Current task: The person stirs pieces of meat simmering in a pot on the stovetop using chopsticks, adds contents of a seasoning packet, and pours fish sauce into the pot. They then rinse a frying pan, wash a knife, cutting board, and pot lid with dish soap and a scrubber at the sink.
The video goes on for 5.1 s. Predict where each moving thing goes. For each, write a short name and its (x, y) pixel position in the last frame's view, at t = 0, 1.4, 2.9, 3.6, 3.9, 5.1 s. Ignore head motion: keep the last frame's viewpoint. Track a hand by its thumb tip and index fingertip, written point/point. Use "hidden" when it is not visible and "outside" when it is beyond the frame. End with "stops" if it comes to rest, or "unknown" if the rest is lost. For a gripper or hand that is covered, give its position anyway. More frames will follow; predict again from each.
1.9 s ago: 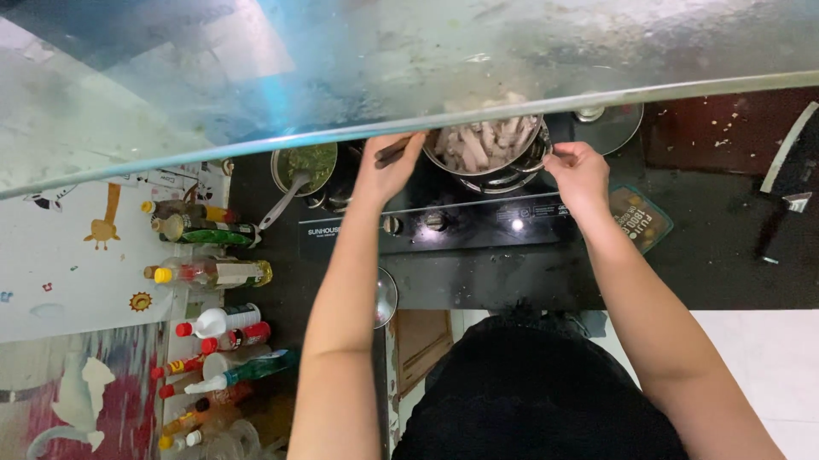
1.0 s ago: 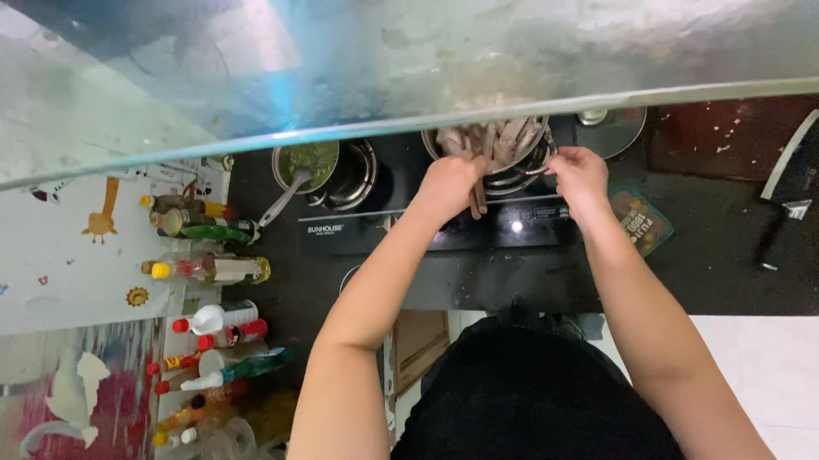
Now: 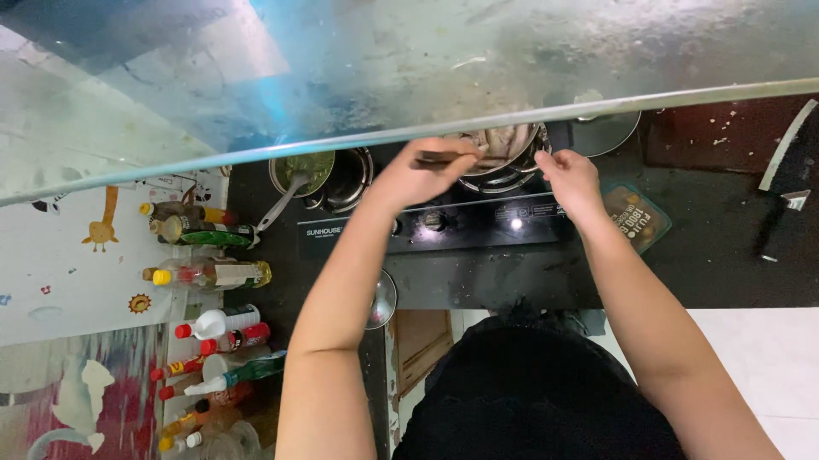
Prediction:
pair of wooden chopsticks: (450, 156) (453, 161) (447, 187) (622, 154) (699, 161) outside
left hand: (474, 164)/(479, 156) (455, 157)/(461, 137) (458, 186)/(462, 173) (644, 156)/(637, 142) outside/(814, 87) outside
right hand: (538, 154)/(545, 168) (547, 151)/(550, 157) (647, 230)/(647, 232) outside outside unknown

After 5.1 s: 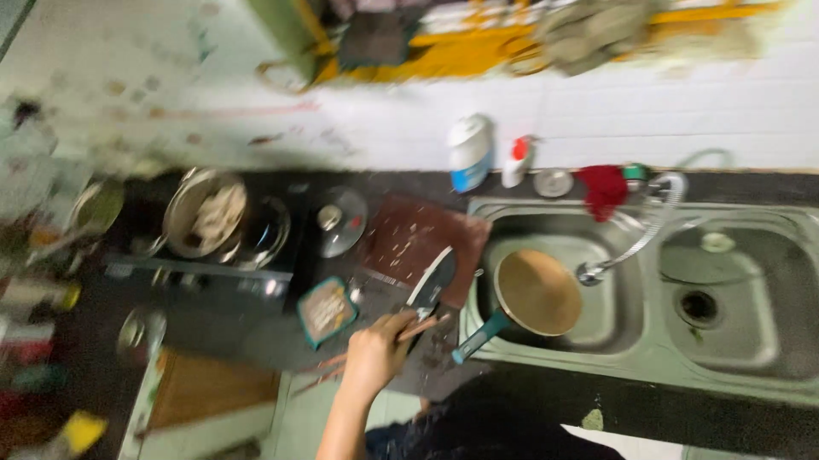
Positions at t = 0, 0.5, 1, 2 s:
pair of wooden chopsticks: (374, 344) (399, 349) (474, 312) (502, 298)
small white bowl: hidden hidden (753, 362) (553, 297)
left hand: (407, 334)/(410, 314) (432, 337)/(435, 316) (514, 316)/(523, 294) (528, 293)/(524, 301)

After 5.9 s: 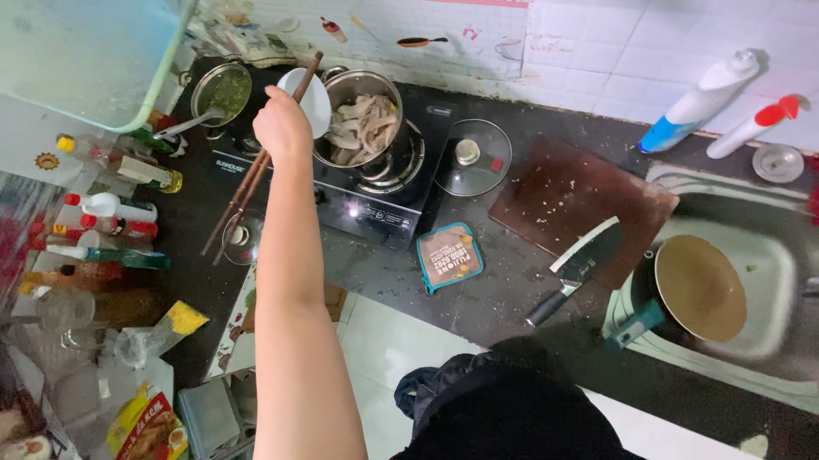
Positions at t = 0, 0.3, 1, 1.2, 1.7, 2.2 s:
pair of wooden chopsticks: (265, 156) (280, 142) (477, 211) (455, 194) (481, 166) (372, 116)
small white bowl: (307, 102) (334, 73) (679, 320) (727, 395) (734, 420) (697, 381)
glass pot lid with red sticker: (471, 157) (471, 157) (471, 157) (497, 160) (510, 155) (410, 127)
left hand: (286, 103)/(274, 98) (323, 93)/(299, 57) (537, 176)/(523, 172) (495, 156)/(478, 152) (510, 147)/(490, 144) (409, 118)/(392, 104)

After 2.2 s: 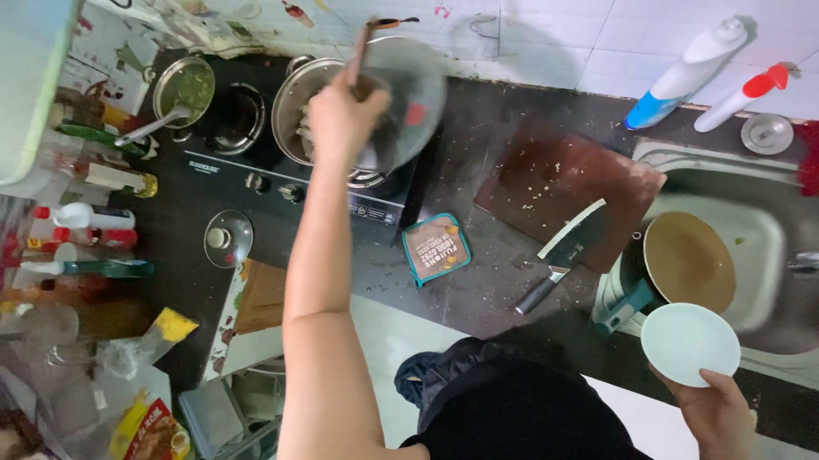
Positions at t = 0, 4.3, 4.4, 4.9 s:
pair of wooden chopsticks: (346, 96) (792, 252) stops
glass pot lid with red sticker: (388, 105) (471, 126) stops
frying pan with teal handle: (687, 262) (811, 306) stops
left hand: (386, 95)/(367, 81) (670, 375)/(643, 339) (675, 380)/(646, 340) (669, 382)/(655, 363)
right hand: (697, 369)/(701, 334) outside outside (744, 264)/(734, 266)

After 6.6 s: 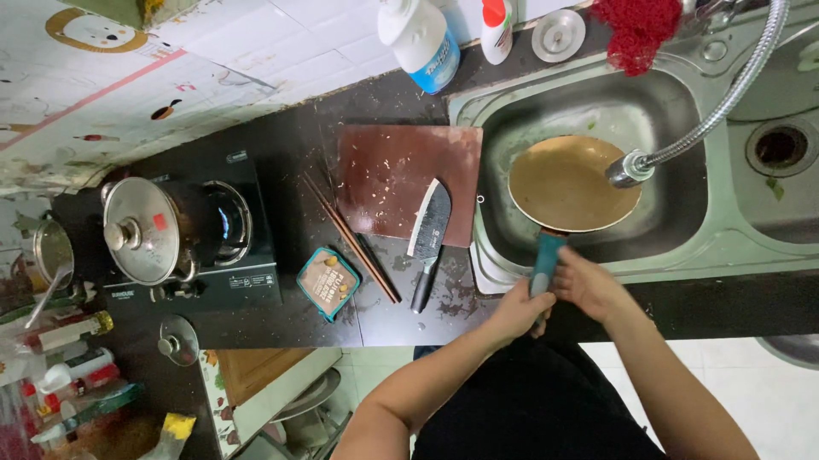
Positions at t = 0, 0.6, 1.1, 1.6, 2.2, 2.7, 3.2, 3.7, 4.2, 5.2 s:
frying pan with teal handle: (575, 184) (573, 187) (559, 216) (543, 214) (539, 209) (542, 207) (548, 205) (547, 203) (559, 198) (569, 186)
white dish soap bottle with blue label: (420, 42) (404, 45) (415, 44) (460, 220) (453, 286) (464, 281) (443, 187) (389, 29) (388, 59) (388, 59)
red mesh scrubber: (636, 29) (636, 29) (636, 29) (636, 29) (636, 29) (636, 29) (636, 29) (636, 29) (636, 29) (593, 142)
left hand: (550, 295)/(544, 289) (424, 80)/(358, 54) (430, 58)/(403, 42) (450, 238)/(452, 200) (454, 289)/(451, 273) (453, 291)/(463, 264) (443, 213)/(445, 166) (400, 54)/(382, 27) (594, 69)/(599, 16) (530, 191)/(562, 157)
right hand: (575, 250)/(564, 251) (585, 269)/(575, 271) (567, 339)/(567, 320) (562, 336)/(566, 316) (562, 334)/(567, 311) (564, 335)/(569, 309) (570, 329)/(573, 309) (563, 327)/(574, 303) (571, 317)/(575, 299) (576, 318)/(582, 292)

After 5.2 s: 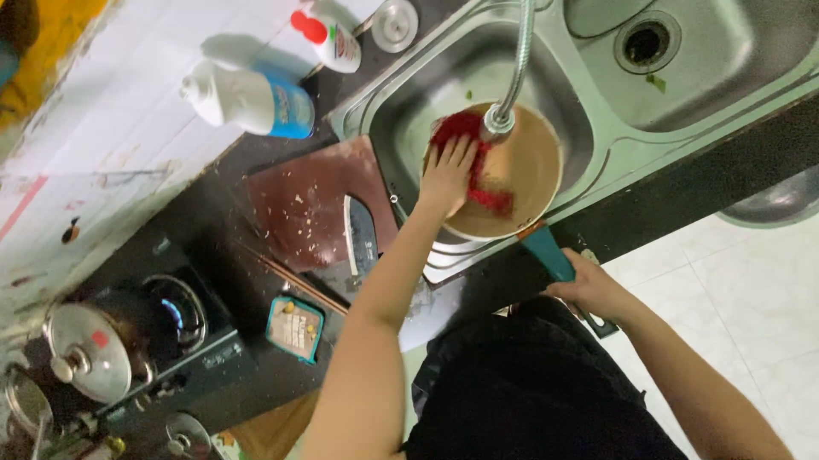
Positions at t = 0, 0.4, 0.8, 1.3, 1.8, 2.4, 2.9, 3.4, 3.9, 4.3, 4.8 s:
frying pan with teal handle: (495, 171) (473, 182) (481, 173) (490, 155) (469, 137) stops
red mesh scrubber: (466, 147) (477, 162) (494, 214) (427, 224) (422, 243) (532, 115) (509, 132) (489, 147) (470, 161) (453, 165) (454, 193)
black-handled kitchen knife: (360, 243) (360, 243) (360, 243) (360, 243) (360, 243) (373, 258) (458, 205) (492, 163) (484, 157) (477, 182) (461, 185)
left hand: (464, 189)/(479, 147) (493, 206)/(490, 147) (507, 215)/(507, 208) (470, 207)/(465, 192) (480, 223)/(474, 204) (403, 314)/(379, 304) (457, 274)/(440, 261) (487, 229)/(474, 212) (487, 219)/(476, 201) (480, 233)/(470, 217) (466, 225)/(462, 211)
right hand: (547, 295)/(545, 266) (537, 303)/(537, 280) (523, 277)/(524, 261) (523, 238)/(544, 234) (492, 196)/(480, 190) (582, 77)/(583, 68) unknown

